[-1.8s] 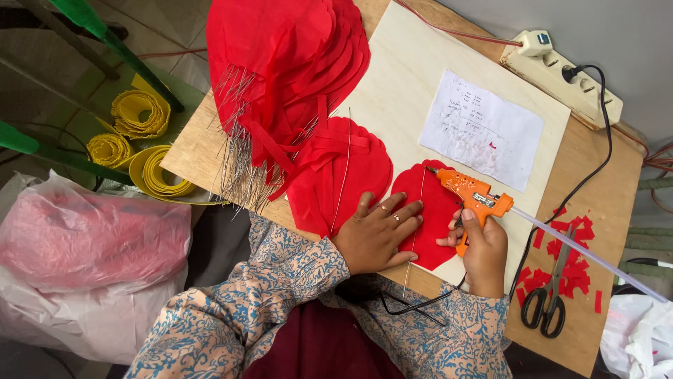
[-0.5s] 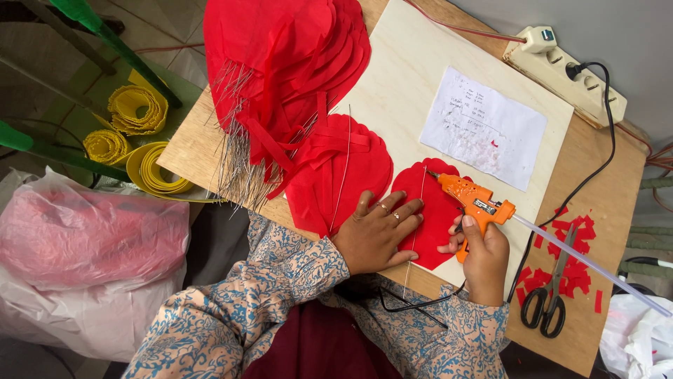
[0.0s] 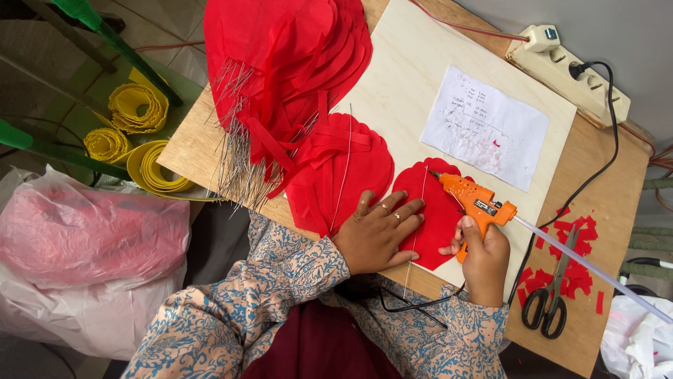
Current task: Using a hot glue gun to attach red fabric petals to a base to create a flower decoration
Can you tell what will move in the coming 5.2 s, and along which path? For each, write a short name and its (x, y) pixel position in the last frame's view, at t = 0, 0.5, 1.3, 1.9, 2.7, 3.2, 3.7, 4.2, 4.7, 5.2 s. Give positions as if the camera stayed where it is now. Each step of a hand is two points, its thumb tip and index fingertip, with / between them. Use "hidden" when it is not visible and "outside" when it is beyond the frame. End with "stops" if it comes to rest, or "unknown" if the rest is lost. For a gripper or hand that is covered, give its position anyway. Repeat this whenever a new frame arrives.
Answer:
orange hot glue gun: (477, 204) (474, 207) (468, 206) (466, 208) (464, 208) (465, 211) (514, 201) (531, 165) stops
right hand: (470, 215)/(457, 225) (463, 222)/(453, 223) (456, 219)/(446, 245) (453, 224)/(442, 230) (454, 222)/(445, 239) (452, 227)/(444, 247) (513, 218)/(505, 201) (536, 168)/(543, 206) (328, 158)/(320, 148) (304, 133)/(305, 129)

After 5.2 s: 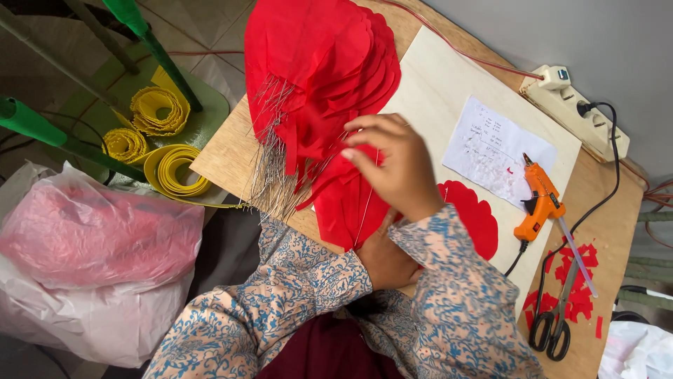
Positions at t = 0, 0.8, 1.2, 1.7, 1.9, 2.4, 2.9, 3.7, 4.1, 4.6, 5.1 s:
narrow red fabric strip: hidden (450, 125) (500, 204) (519, 217) (519, 215) (516, 219) (490, 241) (498, 283) (438, 74) (417, 65) (417, 65)
narrow red fabric strip: hidden (356, 191) (356, 191) (356, 191) (356, 191) (356, 191) (356, 191) (356, 191) (356, 191) (356, 192) (397, 206)
left hand: (434, 270)/(427, 241) (437, 274)/(436, 238) (436, 275)/(440, 236) (438, 275)/(436, 238) (439, 274)/(437, 238) (438, 274)/(438, 237) (435, 275)/(438, 235) (436, 275)/(442, 236) (439, 274)/(439, 236) (425, 265)/(419, 250) (438, 274)/(438, 237)
right hand: (348, 151)/(349, 147) (445, 148)/(459, 113) (497, 218)/(511, 210) (514, 238)/(524, 222) (524, 258)/(528, 236) (466, 248)/(466, 242) (503, 236)/(500, 234) (517, 270)/(503, 279) (464, 82)/(465, 61) (384, 220)/(385, 207) (446, 201)/(438, 192)

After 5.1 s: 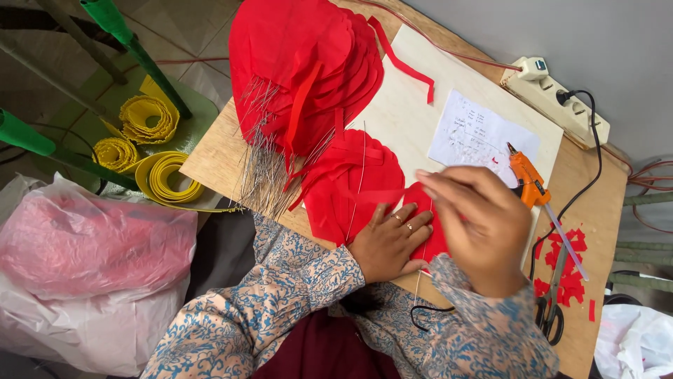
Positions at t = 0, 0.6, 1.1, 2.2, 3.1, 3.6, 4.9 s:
narrow red fabric strip: (381, 196) (453, 305) (430, 228) (434, 228) (427, 238) (424, 238) (434, 221)
left hand: (429, 265)/(427, 228) (428, 265)/(430, 226) (430, 264)/(423, 230) (430, 264)/(424, 231) (428, 262)/(422, 230) (432, 262)/(423, 230) (427, 242)/(423, 234)
right hand: (427, 188)/(418, 180) (498, 279)/(481, 267) (445, 186)/(451, 181) (450, 201)/(435, 186) (444, 210)/(434, 182) (443, 207)/(432, 178) (443, 244)/(440, 215)

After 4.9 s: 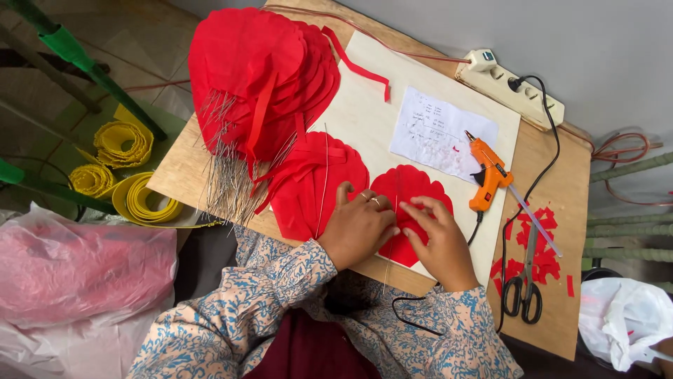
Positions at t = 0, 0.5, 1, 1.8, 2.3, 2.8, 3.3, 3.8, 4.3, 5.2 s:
orange hot glue gun: (489, 169) (489, 167) (499, 164) (508, 204) (462, 216) (436, 203) (439, 202) (439, 202) (441, 203) (440, 208)
narrow red fabric strip: (397, 208) (388, 210) (371, 165) (363, 144) stops
left hand: (393, 230)/(389, 223) (385, 227)/(383, 205) (377, 145)/(372, 137) (400, 224)/(406, 192) (399, 218)/(396, 171) (392, 221)/(392, 172) (392, 220)/(391, 168) stops
right hand: (408, 230)/(401, 202) (487, 187)/(487, 201) (491, 191)/(496, 195) (483, 243)/(482, 211) (448, 241)/(449, 217) (444, 216)/(427, 215) (442, 213)/(425, 219) (440, 212)/(424, 219) (441, 215)/(426, 219) (439, 221)/(426, 224)

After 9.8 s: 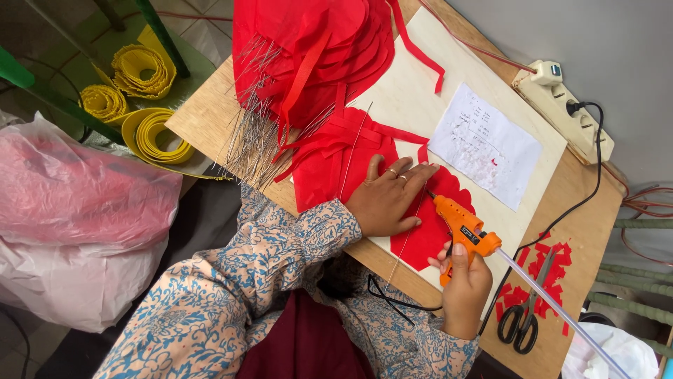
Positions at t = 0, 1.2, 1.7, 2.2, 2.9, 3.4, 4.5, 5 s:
left hand: (419, 224)/(434, 167) (544, 310)/(533, 312) (537, 342)/(539, 322) (403, 240)/(412, 209) (404, 243)/(414, 216) (403, 251)/(411, 222) stops
right hand: (460, 246)/(444, 244) (464, 249)/(449, 259) (460, 253)/(450, 258) (456, 247)/(447, 242) (453, 246)/(447, 241) (450, 244)/(443, 246) (446, 244)/(441, 261) (449, 250)/(440, 255)

